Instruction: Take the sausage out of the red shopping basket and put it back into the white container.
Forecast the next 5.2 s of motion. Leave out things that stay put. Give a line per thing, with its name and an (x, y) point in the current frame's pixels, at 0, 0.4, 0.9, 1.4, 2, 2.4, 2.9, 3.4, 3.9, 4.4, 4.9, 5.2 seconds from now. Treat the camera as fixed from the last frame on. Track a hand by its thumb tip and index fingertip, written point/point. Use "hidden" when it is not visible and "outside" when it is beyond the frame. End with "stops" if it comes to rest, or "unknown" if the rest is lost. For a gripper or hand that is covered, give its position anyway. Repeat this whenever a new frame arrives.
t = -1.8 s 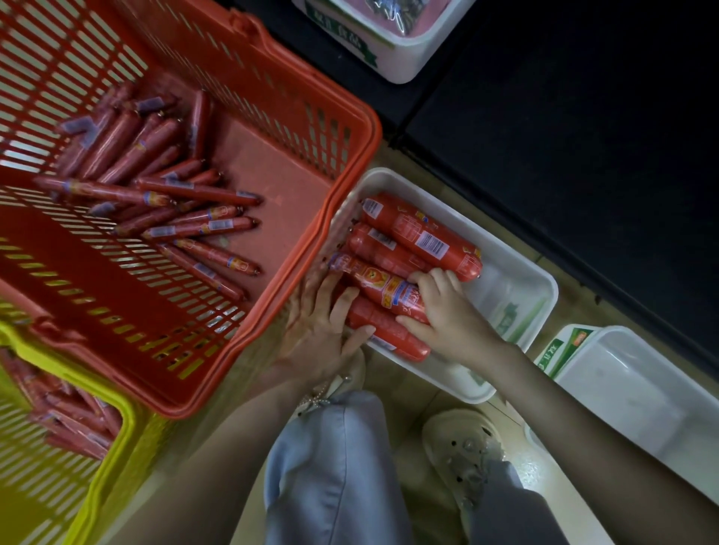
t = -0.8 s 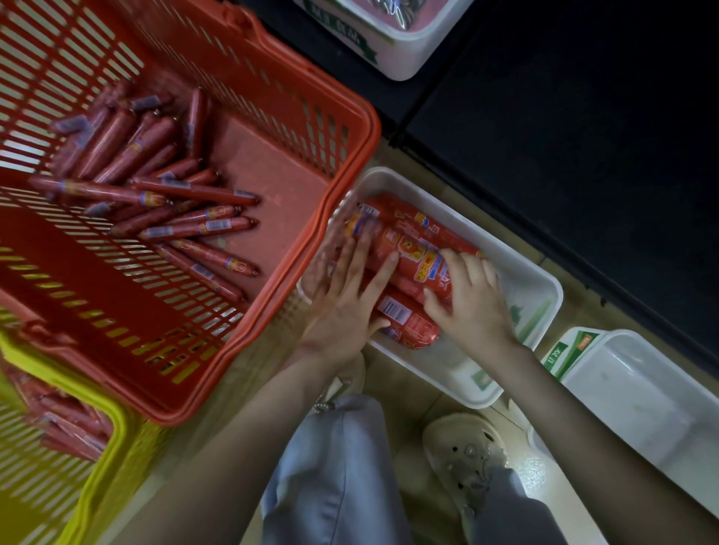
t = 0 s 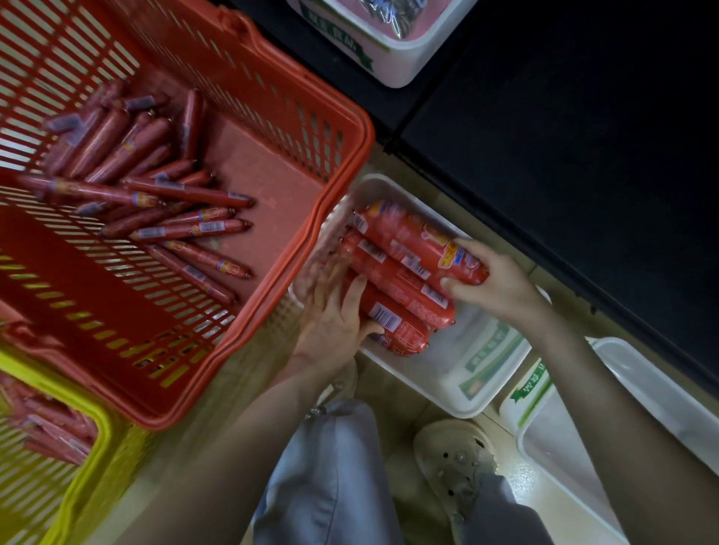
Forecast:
thick red sausage with yellow label: (427, 243) (421, 234) (403, 250) (412, 239) (391, 272) (389, 270) (386, 276) (389, 279) (394, 270) (391, 269) (355, 301) (355, 301)
left hand: (385, 321)/(362, 261) (396, 307)/(387, 258) (387, 304)/(373, 271) (380, 306)/(375, 281) (378, 307)/(372, 280) (378, 309)/(367, 281) (378, 309)/(378, 270) (377, 315)/(374, 271) (380, 305)/(372, 261) (393, 336)/(373, 273) (392, 340)/(399, 292) (90, 246)/(101, 210)
right hand: (439, 282)/(441, 245) (423, 284)/(438, 251) (414, 292)/(434, 243) (431, 277)/(451, 232) (408, 309)/(422, 257) (406, 308)/(430, 258) (398, 304)/(400, 258) (394, 293)/(395, 250) (402, 317)/(413, 258) (412, 354)/(400, 289) (400, 301)/(398, 236) (165, 168)/(122, 33)

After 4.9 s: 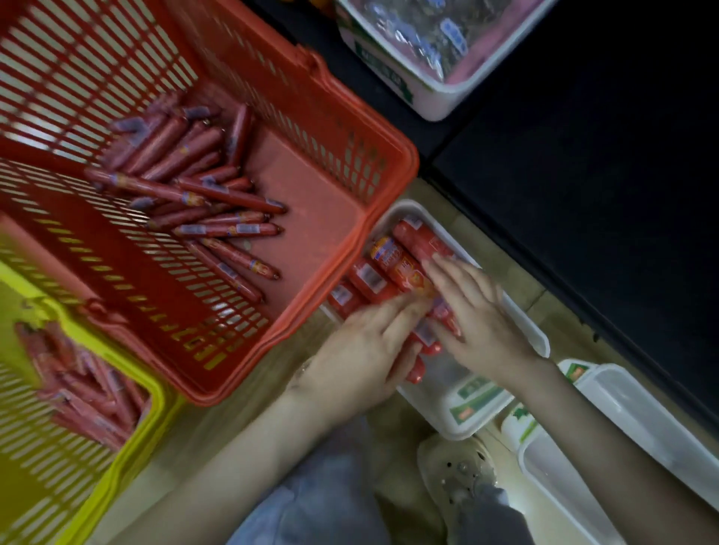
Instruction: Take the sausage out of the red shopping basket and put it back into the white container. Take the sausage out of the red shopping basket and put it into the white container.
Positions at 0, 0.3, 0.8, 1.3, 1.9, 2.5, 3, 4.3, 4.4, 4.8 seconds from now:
pair of thin red sausages: hidden hidden hidden (176, 177) hidden hidden hidden (574, 409) (564, 404) (583, 412)
left hand: (416, 342)/(424, 300) (177, 237)/(182, 207) (83, 220)/(69, 203) (97, 222)/(67, 201) unknown
right hand: (422, 308)/(425, 249) (251, 177)/(240, 70) (173, 224)/(136, 147) (221, 191)/(215, 185) unknown

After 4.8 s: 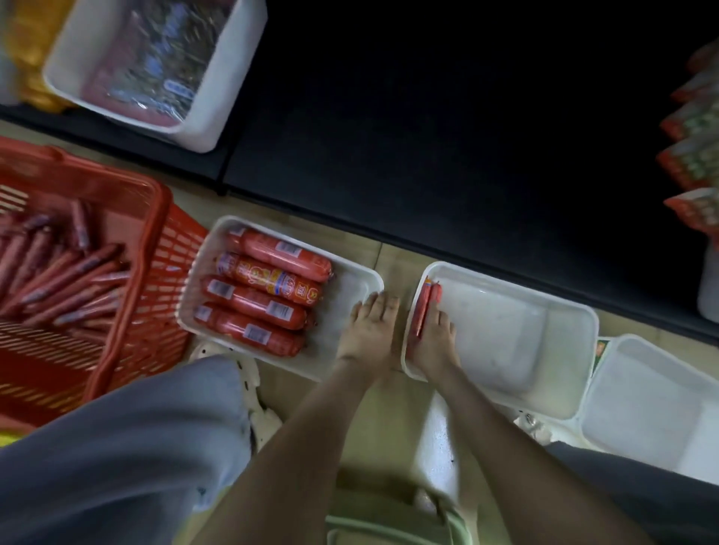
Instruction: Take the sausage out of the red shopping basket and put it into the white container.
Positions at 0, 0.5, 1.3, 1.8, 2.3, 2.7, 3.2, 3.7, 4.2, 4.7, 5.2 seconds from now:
bunch of four thin red sausages: hidden hidden hidden (85, 271) (88, 277) (91, 279) outside hidden outside outside (571, 520)
left hand: (386, 328)/(387, 285) outside outside outside outside outside unknown
right hand: (415, 331)/(436, 293) (165, 255)/(156, 175) (104, 309)/(31, 286) (122, 302)/(82, 280) (109, 301)/(76, 280) (84, 295)/(76, 280) outside unknown

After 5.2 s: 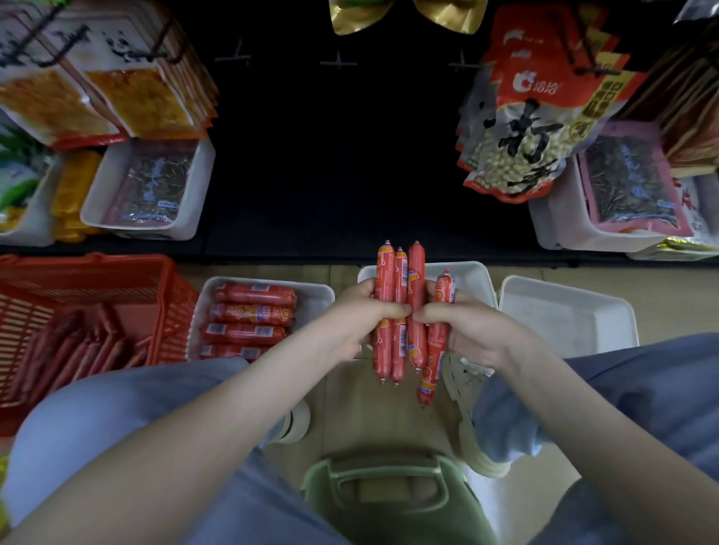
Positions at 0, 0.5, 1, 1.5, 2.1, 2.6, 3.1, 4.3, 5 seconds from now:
bunch of four thin red sausages: (409, 318) (402, 301) (387, 294) (371, 296) (364, 313) (367, 321) (371, 313) (406, 314) (403, 319)
left hand: (414, 310)/(409, 288) (413, 296)/(405, 271) (389, 295)/(385, 274) (379, 290)/(375, 275) (340, 303)/(336, 298) (347, 312)/(342, 307) (360, 301)/(364, 299) (365, 326)/(357, 293) (337, 288)/(323, 267)
right hand: (408, 315)/(391, 300) (394, 301)/(391, 279) (411, 278)/(409, 255) (375, 266)/(371, 243) (386, 305)/(389, 289) (394, 308)/(390, 294) (363, 306)/(362, 291) (409, 323)/(415, 290) (369, 288)/(376, 263)

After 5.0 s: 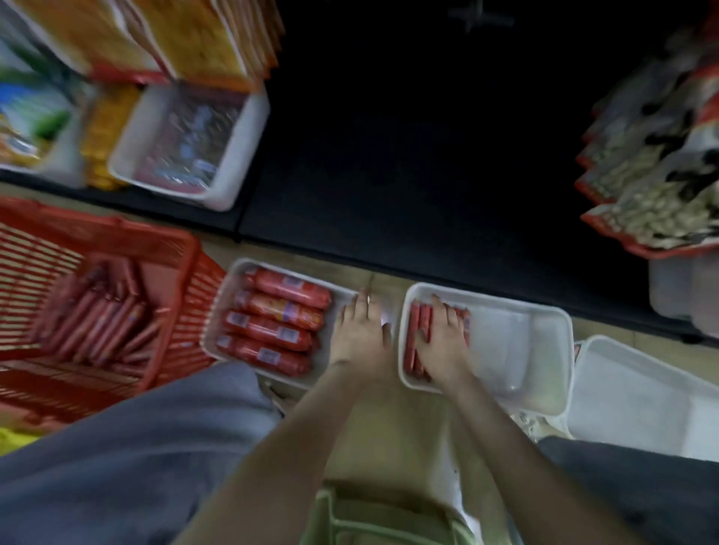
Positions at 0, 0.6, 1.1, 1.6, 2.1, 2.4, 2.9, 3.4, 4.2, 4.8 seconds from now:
bunch of four thin red sausages: hidden hidden hidden (64, 333) (27, 329) outside hidden hidden (501, 431) (443, 347)
left hand: (380, 316)/(367, 283) outside outside outside/(11, 375) outside/(14, 383) outside (353, 424)/(415, 377) outside (462, 369)/(454, 355) (411, 335)/(410, 332)
right hand: (419, 322)/(434, 290) (45, 310)/(23, 235) (75, 367)/(43, 329) (114, 331)/(101, 318) (94, 312)/(81, 305) outside unknown

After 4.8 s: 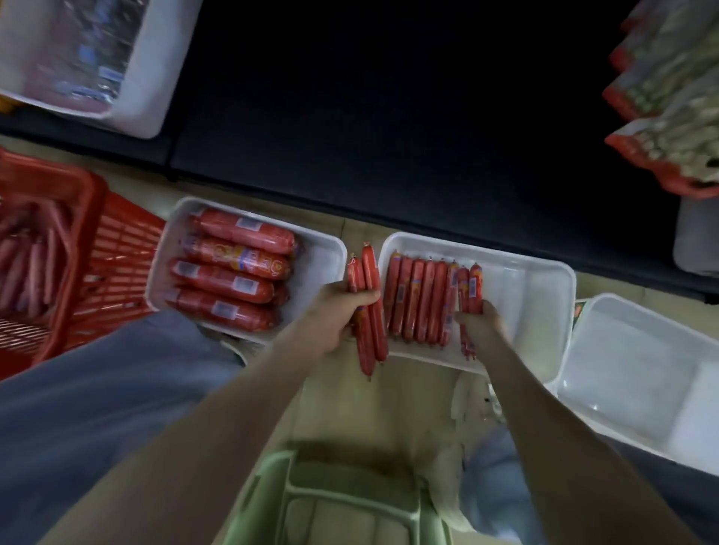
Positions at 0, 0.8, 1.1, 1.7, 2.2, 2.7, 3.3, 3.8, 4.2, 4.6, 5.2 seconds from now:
bunch of four thin red sausages: (418, 311) (462, 307) (486, 312) (476, 307) (482, 295) stops
bunch of three thin red sausages: hidden hidden hidden hidden hidden hidden (68, 305) (87, 292) outside hidden outside
left hand: (381, 297)/(380, 294) (449, 285)/(431, 287) (410, 298)/(403, 271) (403, 304)/(399, 270) (197, 225)/(178, 168) outside outside outside outside outside outside/(603, 483)
right hand: (449, 317)/(459, 311) (459, 315)/(466, 299) (488, 318)/(512, 296) (463, 316)/(491, 287) (263, 207)/(273, 153) outside (92, 332)/(39, 311) (78, 293)/(85, 292) outside outside (655, 517)/(668, 519)

